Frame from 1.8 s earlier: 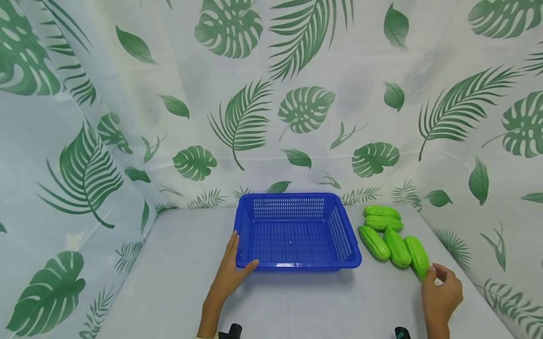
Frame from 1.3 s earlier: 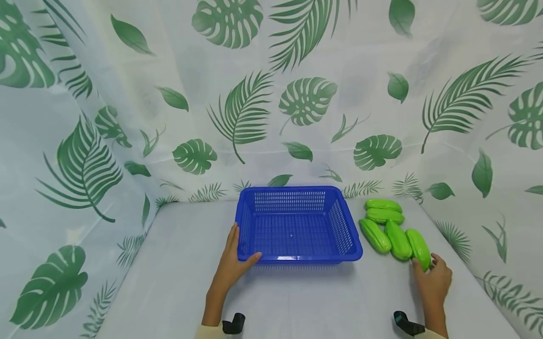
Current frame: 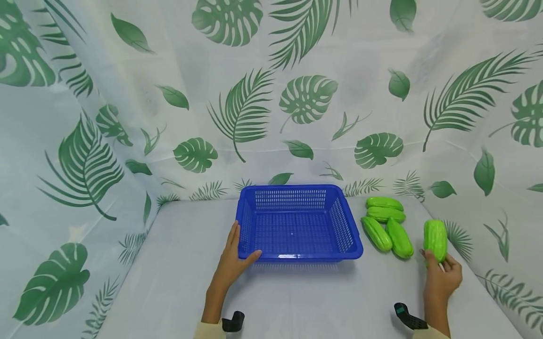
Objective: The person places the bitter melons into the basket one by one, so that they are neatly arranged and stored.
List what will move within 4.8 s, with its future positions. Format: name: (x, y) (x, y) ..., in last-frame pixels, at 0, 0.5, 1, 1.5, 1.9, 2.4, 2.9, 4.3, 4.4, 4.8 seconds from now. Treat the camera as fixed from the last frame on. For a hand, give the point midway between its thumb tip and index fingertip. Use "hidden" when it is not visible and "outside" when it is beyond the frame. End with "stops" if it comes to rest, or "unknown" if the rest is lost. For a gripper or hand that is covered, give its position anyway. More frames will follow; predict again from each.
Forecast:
green bitter melon: (435, 240) (424, 226) (398, 224) (364, 216) (331, 203) (293, 212) (277, 223) (257, 228) stops
right hand: (443, 249) (435, 233) (413, 222) (380, 204) (346, 187) (298, 200) (285, 216) (269, 225) stops

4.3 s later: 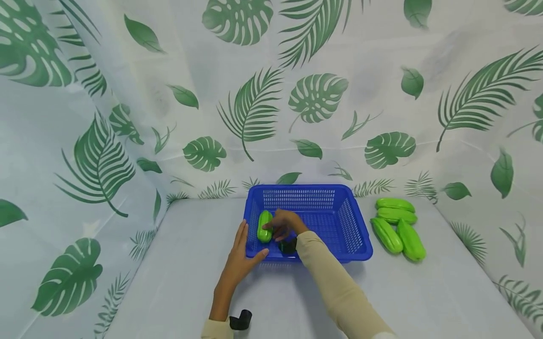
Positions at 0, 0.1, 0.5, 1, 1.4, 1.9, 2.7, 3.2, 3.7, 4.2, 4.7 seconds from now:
right hand: (276, 224) (276, 224) (275, 223) (275, 222) (279, 219) (293, 199) (374, 190) (437, 223) (435, 250) (428, 253) (426, 249)

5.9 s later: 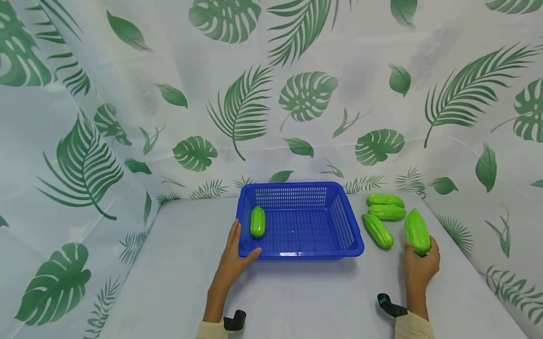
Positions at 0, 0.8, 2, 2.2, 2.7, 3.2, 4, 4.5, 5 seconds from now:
green bitter melon: (417, 232) (408, 217) (404, 218) (402, 217) (395, 214) (383, 207) (335, 192) (303, 198) (290, 208)
right hand: (427, 238) (427, 223) (410, 218) (414, 217) (405, 213) (393, 205) (347, 190) (315, 196) (299, 207)

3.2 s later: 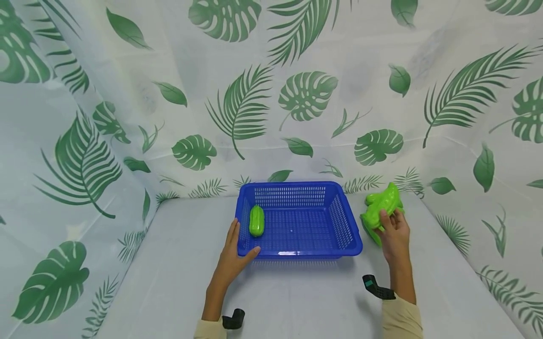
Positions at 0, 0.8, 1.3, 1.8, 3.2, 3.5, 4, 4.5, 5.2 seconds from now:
green bitter melon: (382, 207) (334, 192) (302, 198) (289, 207) (271, 220) stops
right hand: (392, 205) (346, 190) (314, 195) (298, 206) (282, 214) (283, 214) (281, 216) (282, 216) (288, 211)

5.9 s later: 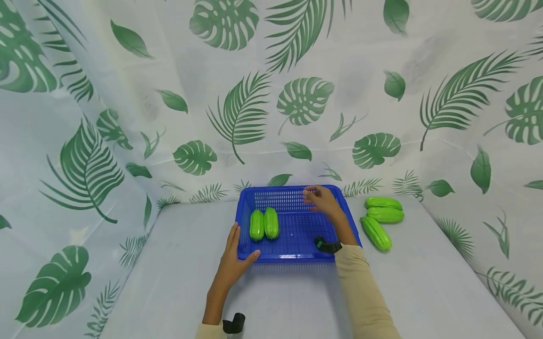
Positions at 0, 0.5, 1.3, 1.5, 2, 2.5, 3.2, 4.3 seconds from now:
green bitter melon: (376, 234) (376, 234) (376, 234) (376, 234) (374, 231) (373, 231) (372, 230) (387, 230)
right hand: (313, 190) (368, 193) (396, 238) (389, 241) (388, 237) (386, 234) (385, 233) (398, 234)

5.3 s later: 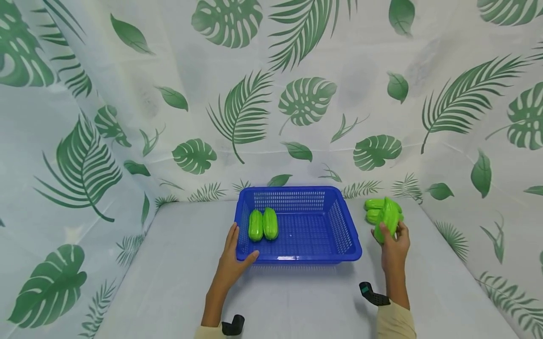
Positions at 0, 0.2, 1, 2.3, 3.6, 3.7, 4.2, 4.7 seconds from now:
green bitter melon: (388, 219) (383, 211) (331, 199) (287, 225) stops
right hand: (396, 218) (391, 211) (343, 197) (298, 220) stops

